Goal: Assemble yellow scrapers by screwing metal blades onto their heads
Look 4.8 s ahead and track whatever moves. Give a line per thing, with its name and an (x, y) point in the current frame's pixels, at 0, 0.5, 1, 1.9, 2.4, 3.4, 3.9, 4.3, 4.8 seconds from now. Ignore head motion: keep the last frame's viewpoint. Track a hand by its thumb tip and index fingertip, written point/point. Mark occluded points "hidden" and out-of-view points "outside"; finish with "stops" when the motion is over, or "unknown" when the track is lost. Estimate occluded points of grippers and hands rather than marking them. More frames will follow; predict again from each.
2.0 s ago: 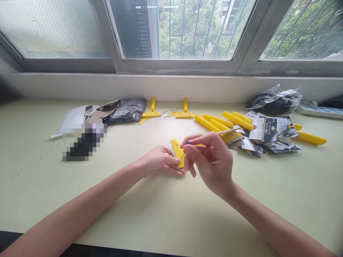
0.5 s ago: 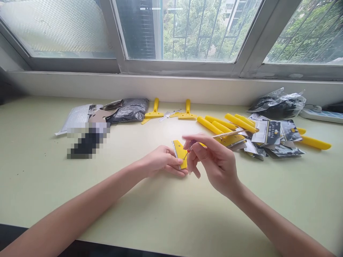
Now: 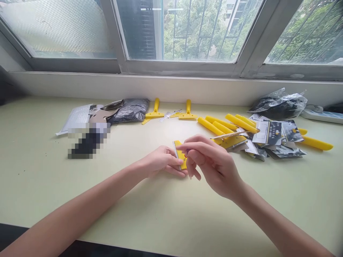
yellow scraper with fitted blade: (182, 156) (183, 154) (184, 154) (183, 154) (184, 154) (183, 154) (184, 153) (183, 154) (198, 146)
small screwdriver: (188, 153) (188, 151) (189, 148) (188, 152) (190, 150) (190, 149) (194, 148) (195, 148) (253, 120)
left hand: (189, 164)/(185, 166) (189, 162)/(182, 164) (190, 163)/(180, 164) (191, 163)/(184, 165) (188, 162)/(181, 165) (187, 162)/(184, 164) (187, 161)/(183, 165) (188, 164)/(185, 166) (177, 146)/(174, 150)
right hand: (193, 153)/(180, 151) (186, 144)/(197, 150) (196, 146)/(186, 145) (194, 143)/(189, 149) (189, 147)/(186, 149) (185, 150)/(191, 151) (189, 146)/(203, 157) (188, 149)/(199, 160) (248, 115)/(240, 119)

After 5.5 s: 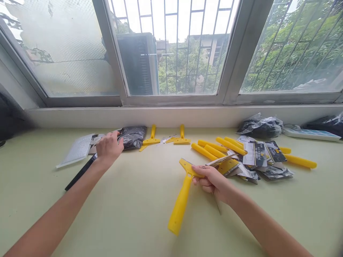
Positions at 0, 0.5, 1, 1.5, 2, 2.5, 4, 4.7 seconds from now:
yellow scraper with fitted blade: (184, 193) (183, 168) (183, 168) (182, 174) (189, 174) (185, 184) (175, 207) (237, 145)
small screwdriver: (217, 203) (206, 186) (212, 184) hidden hidden hidden hidden (262, 183)
printed cardboard sleeve: (107, 141) (139, 153) (162, 185) (180, 186) (189, 176) (195, 179) (181, 206) (260, 155)
left hand: (125, 140)/(121, 138) (126, 154)/(137, 155) (141, 191)/(161, 187) (164, 181)/(179, 178) (184, 179)/(177, 162) (187, 188)/(183, 187) (177, 199)/(189, 185) (177, 178)/(177, 170)
right hand: (191, 167)/(198, 174) (207, 152)/(206, 159) (209, 151)/(203, 160) (195, 162)/(200, 177) (192, 166)/(204, 183) (199, 176)/(209, 182) (196, 196)/(188, 193) (259, 148)/(268, 157)

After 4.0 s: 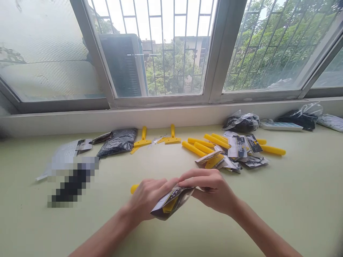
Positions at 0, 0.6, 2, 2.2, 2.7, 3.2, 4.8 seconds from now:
yellow scraper with fitted blade: (167, 203) (221, 141) (211, 136) stops
small screwdriver: hidden (243, 172) (186, 186) (185, 186) hidden hidden (218, 182)
printed cardboard sleeve: (173, 202) (240, 147) (217, 137) stops
yellow scraper body: (144, 137) (144, 137) (144, 137) (143, 136) (150, 122) (195, 182) (192, 178)
left hand: (169, 197)/(180, 181) (169, 176)/(168, 169) (144, 145)/(148, 141) (142, 145)/(145, 138) (133, 123)/(137, 121) (171, 145)/(168, 148) unknown
right hand: (186, 191)/(178, 189) (239, 142)/(247, 149) (162, 198)/(164, 201) (163, 197)/(167, 202) (186, 165)/(183, 167) (182, 164)/(191, 175) (182, 172)/(191, 177)

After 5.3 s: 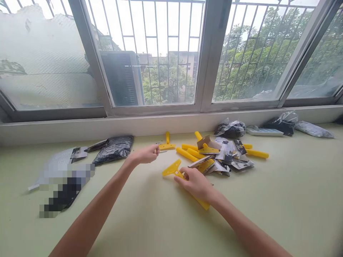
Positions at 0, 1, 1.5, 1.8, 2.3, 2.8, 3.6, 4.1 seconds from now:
metal scraper blade: (161, 151) (178, 170) (175, 164) (175, 163) (174, 172) (181, 184) (180, 186) (181, 188)
left hand: (156, 159)/(157, 157) (172, 170)/(173, 168) (172, 170)/(171, 172) (172, 168)/(172, 172) (171, 172)/(169, 176) (171, 177)/(169, 184) (171, 179)/(181, 175) (173, 180)/(183, 178)
right hand: (176, 177)/(186, 180) (180, 184)/(192, 186) (181, 183)/(193, 185) (181, 181)/(190, 184) (183, 178)/(187, 179) (188, 181)/(193, 183) (188, 180)/(184, 178) (180, 186)/(182, 182)

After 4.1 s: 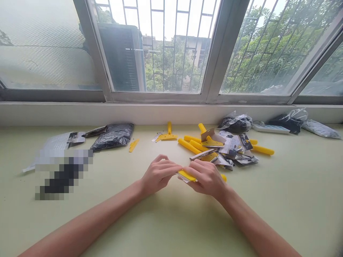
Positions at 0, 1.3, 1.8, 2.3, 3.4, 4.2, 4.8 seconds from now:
small screwdriver: hidden hidden hidden (150, 151) hidden (199, 164) (198, 170)
yellow scraper body: (190, 176) (203, 188) (202, 190) (181, 180) (202, 184) (195, 181) (201, 183)
metal scraper blade: (184, 179) (180, 177) (181, 175) hidden (175, 181) (180, 168) (177, 172)
yellow clamp plate: (133, 145) (133, 145) (133, 145) (133, 145) (180, 174) stops
left hand: (175, 171)/(187, 169) (185, 178)/(189, 182) (186, 177)/(187, 181) (184, 173)/(187, 176) (186, 173)/(187, 178) (187, 171)/(186, 177) (185, 165)/(189, 180)
right hand: (182, 177)/(184, 174) (180, 172)/(187, 188) (179, 171)/(189, 184) (148, 149)/(146, 151) (185, 167)/(183, 176) (191, 172)/(193, 167) (186, 168)/(195, 179)

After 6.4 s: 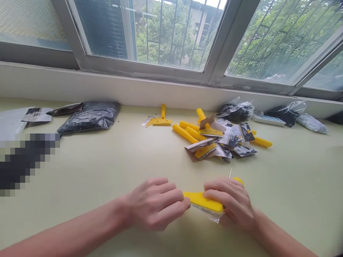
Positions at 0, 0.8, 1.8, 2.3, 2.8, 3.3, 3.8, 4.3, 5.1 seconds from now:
small screwdriver: (229, 176) (225, 180) (209, 186) (198, 173) (207, 128) (143, 112) (144, 116) (174, 116) (227, 188)
yellow scraper body: (210, 200) (209, 202) (207, 193) (201, 192) (205, 197) (195, 192) (194, 190) (201, 202) (220, 209)
metal scraper blade: (205, 212) (203, 221) (187, 187) (178, 178) (177, 177) (178, 176) (179, 177) (185, 191) (189, 220)
yellow clamp plate: (204, 202) (201, 209) (192, 188) (180, 187) (179, 186) (180, 185) (183, 185) (189, 196) (195, 215)
tiny screw: hidden hidden hidden hidden hidden hidden hidden (157, 130) (197, 208)
left hand: (182, 204)/(188, 206) (176, 209)/(176, 216) (189, 201)/(195, 205) (189, 189)/(197, 187) (190, 192)/(190, 192) (185, 197)/(186, 189) (187, 193)/(186, 188) (182, 213)/(181, 208) (188, 222)/(198, 204)
right hand: (215, 198)/(205, 197) (213, 205)/(203, 209) (194, 194)/(193, 192) (185, 181)/(187, 179) (200, 132)/(200, 125) (137, 104)/(142, 112) (140, 107)/(144, 114) (179, 105)/(179, 107) (248, 173)/(240, 172)

